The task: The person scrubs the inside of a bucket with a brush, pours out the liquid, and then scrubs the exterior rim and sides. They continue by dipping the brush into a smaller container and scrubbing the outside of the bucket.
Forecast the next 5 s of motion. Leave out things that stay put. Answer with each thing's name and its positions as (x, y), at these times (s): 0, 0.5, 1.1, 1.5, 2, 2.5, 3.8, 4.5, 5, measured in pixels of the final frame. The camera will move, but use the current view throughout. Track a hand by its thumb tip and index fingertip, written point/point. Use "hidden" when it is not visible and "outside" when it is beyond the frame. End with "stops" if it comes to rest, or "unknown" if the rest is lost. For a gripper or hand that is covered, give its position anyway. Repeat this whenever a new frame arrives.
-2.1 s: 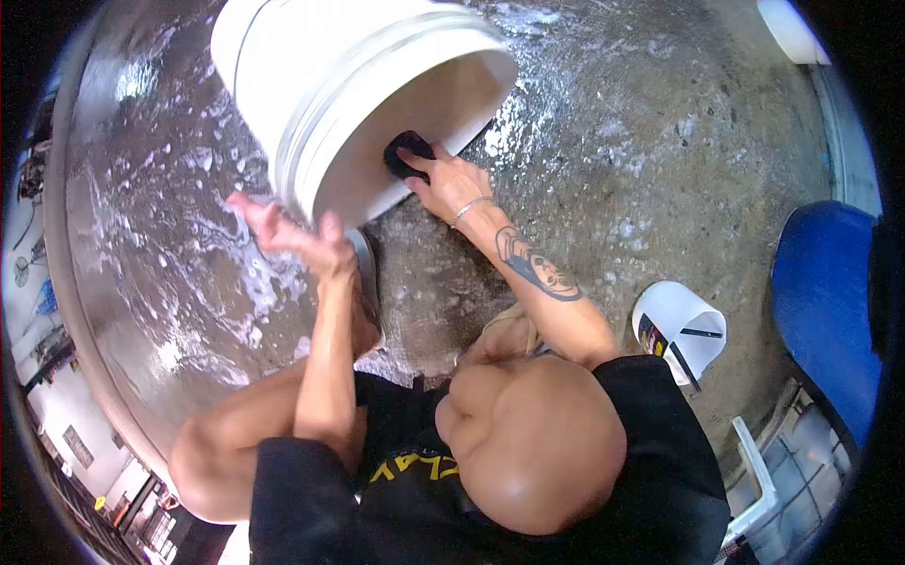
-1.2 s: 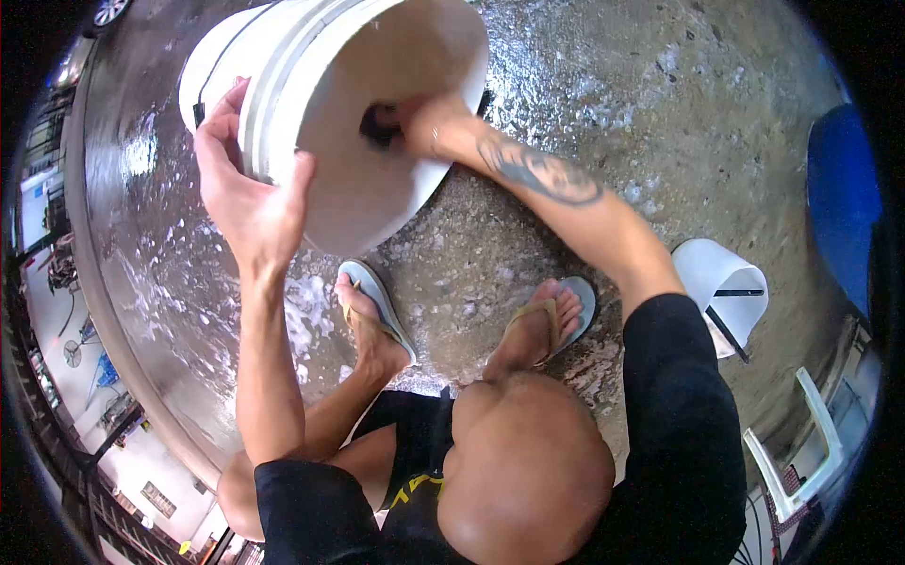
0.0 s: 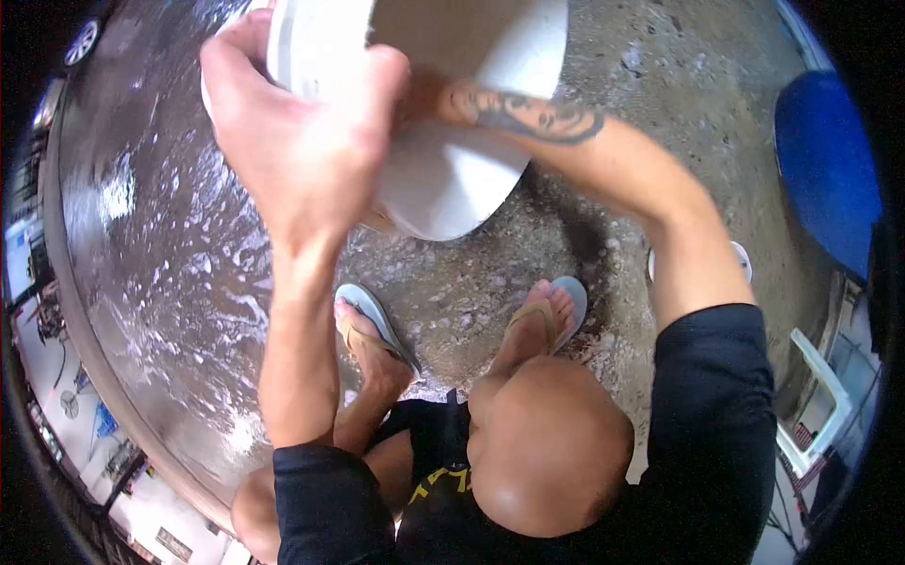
large white plastic bucket: (410, 92) (464, 106) (482, 88) (493, 71) (525, 47) (495, 90) (456, 116) (377, 73) (377, 55)
black scrub brush: hidden hidden (484, 174) (518, 199) (489, 162) (529, 118) (479, 74) (412, 144) (519, 76)
left hand: (354, 49)/(280, 15) (519, 234)/(451, 212) (509, 214)/(474, 188) (533, 164)/(483, 124) (559, 74)/outside (511, 158)/(460, 103) (197, 18)/(236, 16) outside outside
right hand: (371, 121)/(367, 102) (438, 188)/(423, 177) (482, 165)/(470, 130) (514, 219)/(496, 183) (482, 169)/(470, 153) (520, 157)/(515, 126) (484, 89)/(480, 65) (427, 157)/(412, 127) (491, 88)/(509, 64)

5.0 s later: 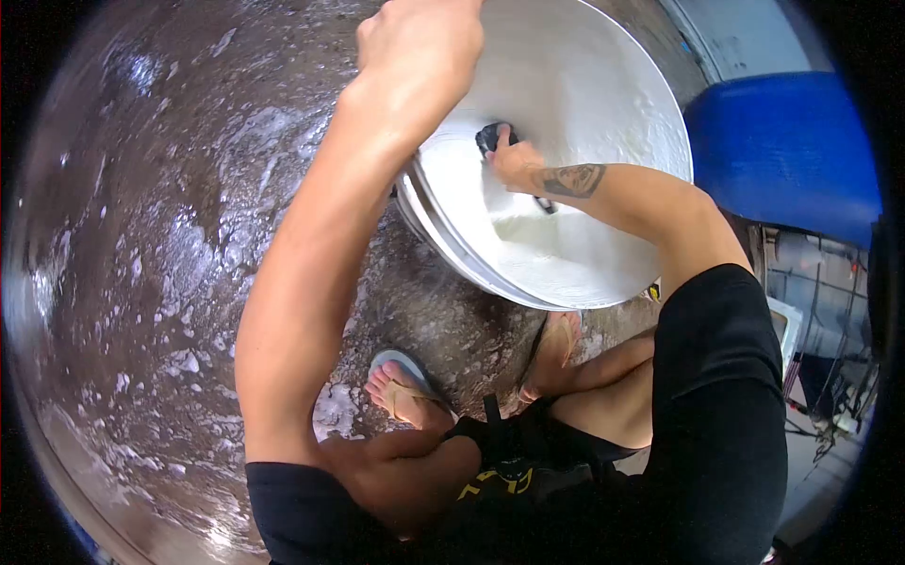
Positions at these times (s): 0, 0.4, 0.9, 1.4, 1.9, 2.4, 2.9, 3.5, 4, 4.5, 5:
large white plastic bucket: (544, 155) (547, 154) (548, 160) (546, 171) (543, 175) (541, 177) (545, 176) (542, 184) (530, 164) (471, 71) (526, 76)
black scrub brush: (496, 141) (438, 204) (432, 132) (468, 129) (451, 187) (507, 161) (425, 166) (481, 152) (626, 171) (835, 260) (660, 265)
left hand: (455, 19)/outside (443, 26)/outside (438, 21)/outside (446, 27)/outside (440, 30)/outside (447, 29)/outside (444, 30)/outside (445, 25)/outside (458, 12)/outside outside outside
right hand: (475, 154)/(485, 131) (457, 214)/(420, 209) (452, 142)/(423, 133) (485, 138)/(471, 129) (468, 200)/(431, 183) (521, 180)/(503, 161) (425, 183)/(424, 151) (485, 166)/(467, 142) (508, 224)/(506, 205) unknown

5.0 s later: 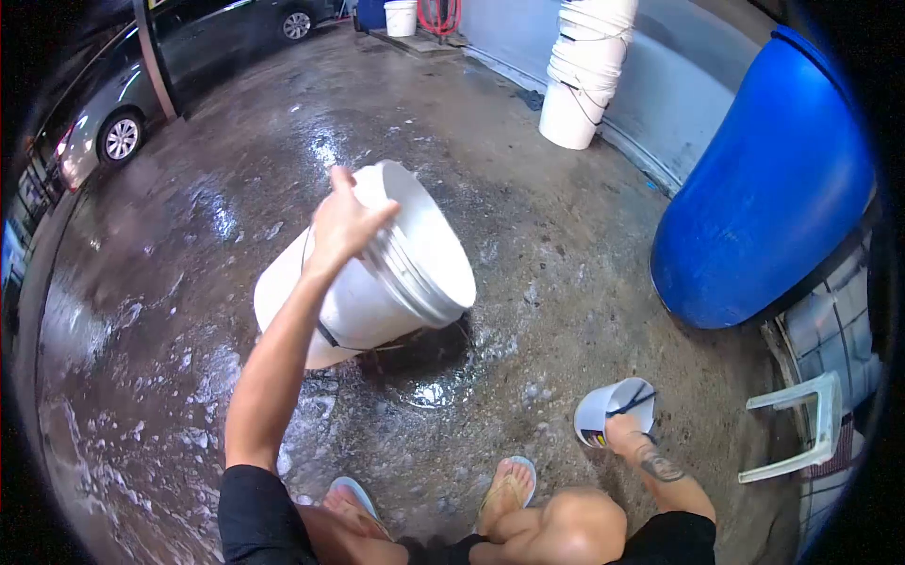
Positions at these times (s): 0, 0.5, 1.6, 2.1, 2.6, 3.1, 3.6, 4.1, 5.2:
large white plastic bucket: (368, 271) (369, 311) (425, 318) (432, 325) (431, 326) (430, 326) (429, 330) (433, 324) (431, 331)
black scrub brush: (626, 410) (623, 406) (619, 430) (496, 242) (525, 225) (496, 219) (510, 230) (561, 249) (495, 246)
left hand: (393, 203)/(350, 175) (452, 302)/(439, 241) (416, 265)/(392, 200) (451, 264)/(433, 206) (458, 270)/(428, 213) (460, 266)/(428, 212) (463, 272)/(435, 216) (472, 267)/(446, 207) (471, 270)/(455, 218)
right hand: (604, 437)/(609, 427) (607, 437)/(609, 434) (623, 444)/(629, 431) (482, 274)/(495, 198) (508, 250)/(536, 193) (478, 244)/(511, 185) (492, 255)/(517, 195) (549, 277)/(558, 217) (489, 267)/(493, 204)

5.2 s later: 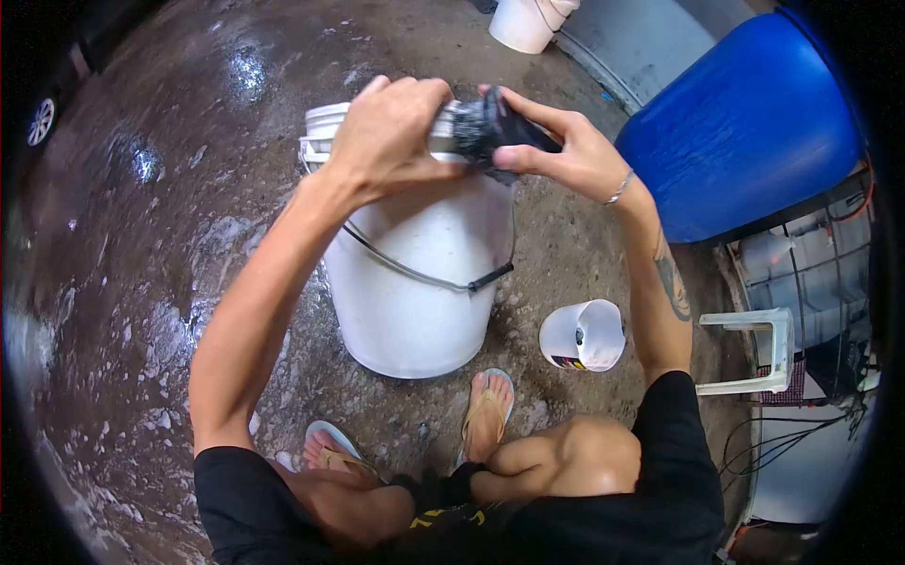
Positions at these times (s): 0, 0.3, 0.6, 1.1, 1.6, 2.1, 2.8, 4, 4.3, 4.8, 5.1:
large white plastic bucket: (414, 240) (431, 247) (431, 244) (438, 242) (427, 242) (435, 240) (448, 252) (392, 265) (391, 258) (372, 253) (377, 260)
black scrub brush: (498, 134) (552, 159) (597, 140) (540, 136) (561, 109) (569, 121) (488, 173) (605, 334) (580, 337) (593, 330) (611, 356)
left hand: (462, 162)/(442, 101) (425, 202)/(393, 119) (398, 196)/(350, 139) (421, 195)/(371, 139) (437, 212)/(394, 143) (462, 200)/(422, 130) (471, 213)/(456, 142) (359, 204)/(371, 125) (386, 190)/(389, 116) (400, 182)/(385, 104) (415, 189)/(400, 115)
right hand: (496, 158)/(492, 86) (559, 179)/(541, 139) (581, 164)/(601, 108) (533, 182)/(532, 98) (546, 147)/(557, 76) (553, 156)/(562, 86) (504, 222)/(490, 123) (608, 352)/(619, 322) (584, 347)/(593, 345) (576, 353)/(578, 343) (618, 375)/(620, 339)

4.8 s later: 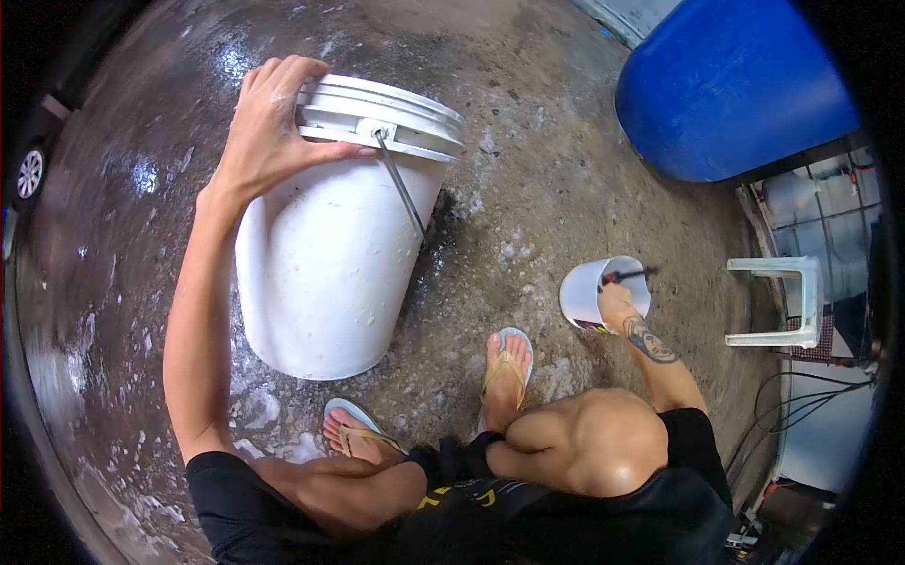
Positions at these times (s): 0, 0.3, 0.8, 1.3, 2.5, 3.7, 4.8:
large white plastic bucket: (339, 229) (342, 236) (438, 206) (465, 191) (480, 203) (434, 229) (449, 222)
black scrub brush: (614, 280) (632, 310) (569, 180) (550, 164) (558, 257) (574, 205) (592, 234)
left hand: (358, 147)/(326, 69) (372, 153)/(340, 77) (513, 170)/(511, 112) (503, 167)/(507, 114) (515, 213)/(550, 136) (514, 110)/(504, 113) (531, 98)/(531, 130)
right hand: (597, 306)/(599, 295) (640, 332)/(642, 290) (560, 196)/(585, 156) (536, 183)/(566, 144) (550, 272)/(574, 236) (561, 217)/(594, 176) (582, 256)/(607, 205)

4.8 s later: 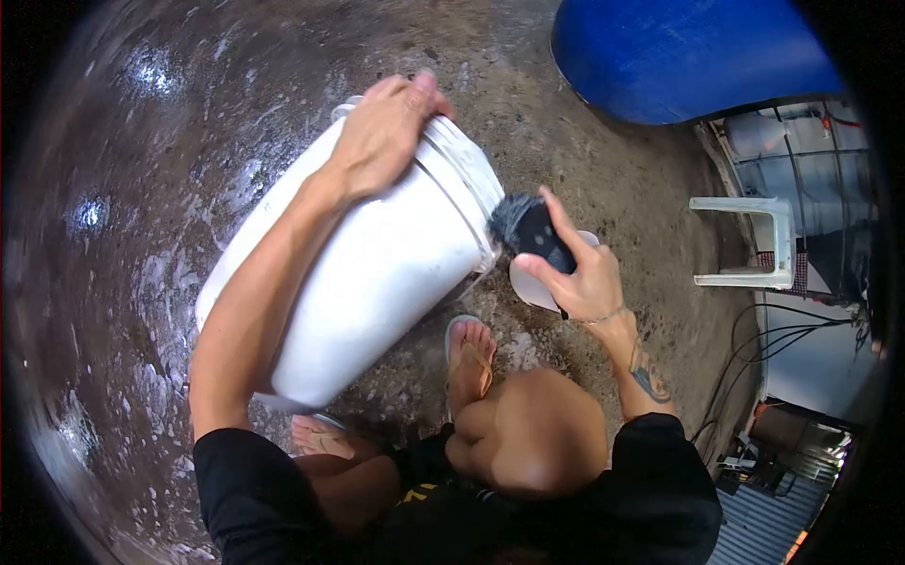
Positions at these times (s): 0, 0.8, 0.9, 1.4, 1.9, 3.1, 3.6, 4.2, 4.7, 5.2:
large white plastic bucket: (353, 254) (365, 263) (359, 262) (362, 266) (374, 271) (329, 260) (329, 243) (361, 229) (362, 224) (365, 222)
black scrub brush: (532, 230) (489, 129) (471, 122) (480, 137) (488, 154) (561, 269) (568, 268) (578, 174) (493, 106) (475, 96)
left hand: (428, 78)/(441, 110) (464, 100)/(448, 86) (432, 79)/(423, 78) (435, 81)/(420, 77) (455, 92)/(444, 93) (349, 168)/(288, 76) (362, 120)/(348, 45) (404, 130)/(388, 56) (420, 127)/(380, 60) (420, 125)/(376, 63)
right hand: (520, 260)/(548, 190) (465, 155)/(503, 96) (460, 157)/(499, 100) (467, 163)/(506, 105) (480, 192)/(517, 115) (564, 277)/(567, 265) (571, 267)/(576, 264) (581, 195)/(584, 143) (486, 128)/(490, 73) (470, 122)/(479, 68)

